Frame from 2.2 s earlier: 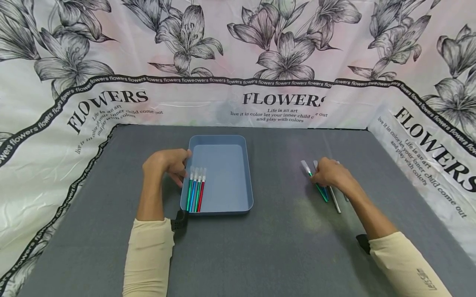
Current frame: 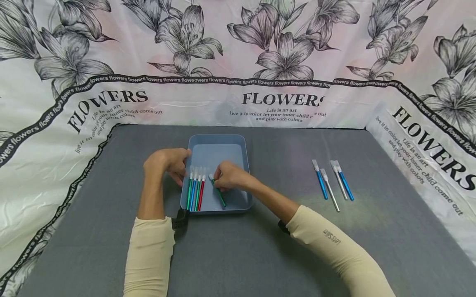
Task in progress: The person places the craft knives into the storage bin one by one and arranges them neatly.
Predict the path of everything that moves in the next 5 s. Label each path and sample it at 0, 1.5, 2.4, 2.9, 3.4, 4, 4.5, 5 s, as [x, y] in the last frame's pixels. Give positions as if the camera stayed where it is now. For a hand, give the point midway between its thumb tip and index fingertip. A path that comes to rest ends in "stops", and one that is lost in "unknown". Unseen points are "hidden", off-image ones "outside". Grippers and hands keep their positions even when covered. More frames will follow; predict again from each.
green craft knife: [217, 188] [205, 190] stops
right hand: [219, 183] [216, 186] [246, 171] [297, 151] [317, 158] [325, 172] [323, 178] [324, 177]

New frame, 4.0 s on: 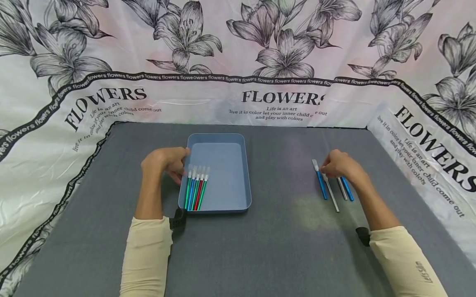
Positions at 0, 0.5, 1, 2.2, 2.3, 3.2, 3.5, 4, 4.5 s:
blue craft knife: [320, 179] [319, 180] [320, 179] [287, 168] [283, 169] [237, 179] [224, 186] [213, 187] [206, 189]
right hand: [325, 171] [322, 178] [324, 177] [293, 171] [291, 170] [245, 177] [229, 182] [218, 185] [214, 189]

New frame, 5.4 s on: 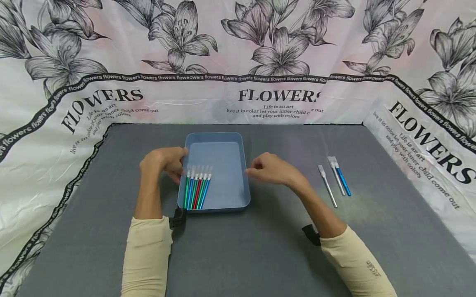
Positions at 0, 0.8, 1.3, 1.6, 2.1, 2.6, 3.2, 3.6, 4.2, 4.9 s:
silver craft knife: [327, 186] [327, 186] [327, 186] [327, 186] [326, 187] [326, 182] [294, 171] [259, 176] [226, 180] [217, 187]
right hand: [254, 176] [316, 174] [328, 182] [332, 185] [330, 187] [332, 181] [298, 174] [265, 179] [233, 182] [223, 188]

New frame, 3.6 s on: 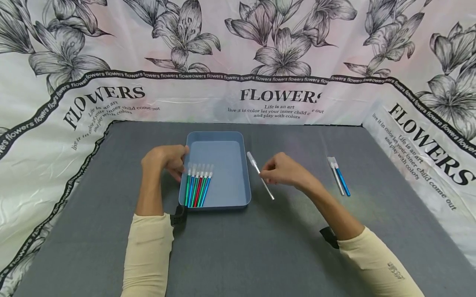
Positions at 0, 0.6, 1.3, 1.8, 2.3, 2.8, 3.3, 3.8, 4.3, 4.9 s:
silver craft knife: [260, 175] [227, 179] [218, 186] [214, 185] stops
right hand: [267, 178] [234, 181] [224, 187] [219, 187] [215, 190] [221, 188] [242, 173] [280, 164] [321, 158] [337, 170]

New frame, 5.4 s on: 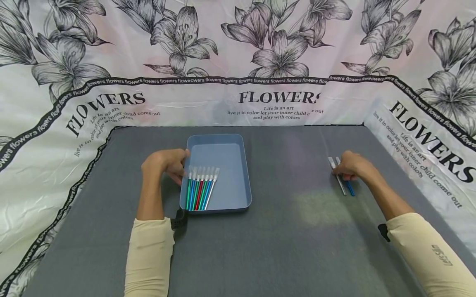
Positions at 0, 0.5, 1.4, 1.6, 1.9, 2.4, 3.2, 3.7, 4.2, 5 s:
silver craft knife: [337, 176] [336, 174] [292, 164] [270, 167] [247, 175] [231, 182] [225, 187] [215, 189] stops
right hand: [338, 174] [338, 174] [296, 165] [274, 169] [254, 175] [238, 177] [230, 185] [223, 191] [224, 194] [245, 179]

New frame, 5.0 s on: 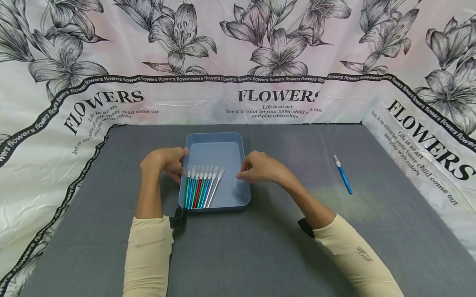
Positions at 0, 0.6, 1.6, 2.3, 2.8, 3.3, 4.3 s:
blue craft knife: [343, 174] [343, 174] [343, 174] [343, 174] [343, 175] [317, 176] [250, 178]
right hand: [244, 178] [288, 163] [332, 165] [342, 169] [347, 175] unknown

